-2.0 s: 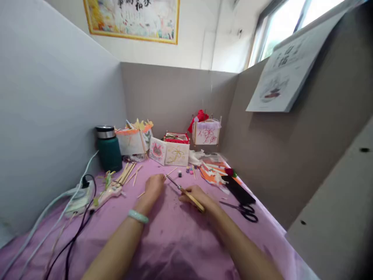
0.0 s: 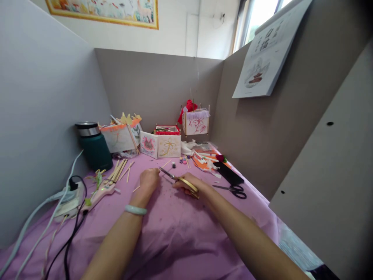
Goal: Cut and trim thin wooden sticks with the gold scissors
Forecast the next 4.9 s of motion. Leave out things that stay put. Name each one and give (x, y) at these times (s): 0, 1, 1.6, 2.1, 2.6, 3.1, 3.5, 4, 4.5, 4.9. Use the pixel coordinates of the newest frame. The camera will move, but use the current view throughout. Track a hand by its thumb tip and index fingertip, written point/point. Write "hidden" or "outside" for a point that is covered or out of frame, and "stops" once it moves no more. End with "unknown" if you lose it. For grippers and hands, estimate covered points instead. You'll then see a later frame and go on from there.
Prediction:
gold-handled scissors: (180, 180) (179, 182) (178, 182) (179, 180) (178, 182) (176, 178) (174, 176) (178, 177) (175, 174) (175, 173)
left hand: (159, 171)/(157, 175) (156, 172)/(155, 178) (157, 172)/(157, 177) (150, 167)/(151, 167) (159, 169)/(160, 174) (159, 169)/(159, 174) (155, 167)/(156, 173) (164, 170)/(163, 179) (163, 168)/(164, 175) (163, 168)/(162, 171)

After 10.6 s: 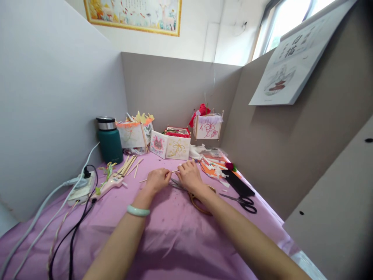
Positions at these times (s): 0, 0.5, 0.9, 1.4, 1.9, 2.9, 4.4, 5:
gold-handled scissors: (190, 194) (190, 194) (190, 194) (190, 194) (190, 191) hidden (182, 169) (188, 174)
thin wooden stick: (170, 173) (170, 176) (168, 176) (165, 167) (152, 159) (158, 156) (158, 160) (158, 170)
left hand: (170, 173)/(168, 177) (173, 175)/(169, 178) (174, 174)/(169, 177) (170, 165)/(172, 166) (156, 157)/(157, 155) (163, 161)/(165, 162) (163, 160)/(164, 165) (163, 160)/(164, 160)
right hand: (176, 173)/(179, 170) (175, 176)/(179, 176) (177, 175)/(181, 177) (187, 168)/(187, 169) (200, 194)/(198, 191) unknown

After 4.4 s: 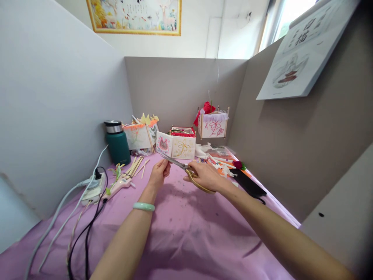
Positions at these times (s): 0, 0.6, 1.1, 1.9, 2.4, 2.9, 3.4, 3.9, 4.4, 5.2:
gold-handled scissors: (188, 170) (195, 174) (193, 175) (188, 170) (187, 171) (187, 172) (188, 172) (189, 170) (201, 183) (204, 187)
thin wooden stick: (164, 161) (165, 171) (168, 175) (166, 176) (165, 177) (165, 177) (164, 177) (165, 178) (166, 172) (182, 174)
left hand: (168, 160)/(171, 165) (169, 161)/(170, 161) (173, 168)/(174, 165) (173, 168)/(175, 167) (172, 169)/(174, 166) (172, 169)/(174, 166) (172, 170)/(174, 165) (172, 170)/(174, 166) (170, 165)/(170, 160) (180, 185)/(180, 193)
right hand: (186, 179)/(191, 172) (193, 182)/(198, 178) (192, 181)/(196, 173) (188, 174)/(192, 171) (188, 175)/(192, 174) (188, 178)/(192, 177) (188, 176)/(191, 176) (189, 177)/(193, 178) (206, 191)/(203, 184) (180, 186)/(180, 195)

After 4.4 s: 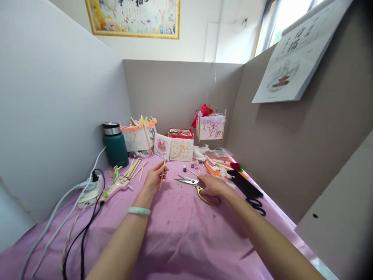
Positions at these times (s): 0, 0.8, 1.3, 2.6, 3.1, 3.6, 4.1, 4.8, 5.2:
gold-handled scissors: (198, 184) (200, 188) (200, 188) (200, 185) (200, 187) (198, 186) (201, 189) (196, 171) (190, 170)
thin wooden stick: (163, 173) (179, 176) (173, 178) (168, 181) (162, 183) (163, 184) (168, 181) (186, 200) (184, 199)
left hand: (167, 167)/(167, 162) (177, 186)/(177, 195) (178, 186)/(180, 187) (171, 184)/(171, 183) (167, 184)/(164, 186) (166, 186)/(164, 187) (170, 187)/(167, 188) (192, 196)/(187, 198) (185, 180)/(180, 182)
right hand: (203, 192)/(200, 185) (177, 187)/(177, 196) (174, 192)/(177, 203) (204, 186)/(204, 184) (207, 191)/(205, 187) (205, 197)/(201, 189) (201, 194)/(197, 194) (186, 176)/(191, 169) (182, 176)/(186, 171)

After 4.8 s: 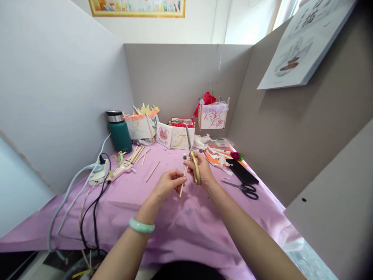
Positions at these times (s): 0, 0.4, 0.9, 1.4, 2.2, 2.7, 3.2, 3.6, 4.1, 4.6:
gold-handled scissors: (193, 156) (187, 156) (188, 162) (182, 163) (178, 159) stops
thin wooden stick: (183, 182) (181, 181) (173, 167) (171, 163) (171, 158) (173, 160) (172, 164) stops
left hand: (188, 179)/(184, 181) (183, 165)/(178, 167) (176, 157)/(175, 151) (173, 154)/(171, 148) (173, 156)/(171, 147) (173, 157)/(172, 148) stops
right hand: (184, 161)/(189, 156) (179, 161)/(185, 158) (185, 163)/(187, 167) (178, 162)/(179, 167) (172, 167)/(178, 161) (179, 166)/(178, 160) (176, 164)/(178, 161) (177, 165)/(178, 161) (176, 164)/(178, 160) (174, 161)/(178, 160)

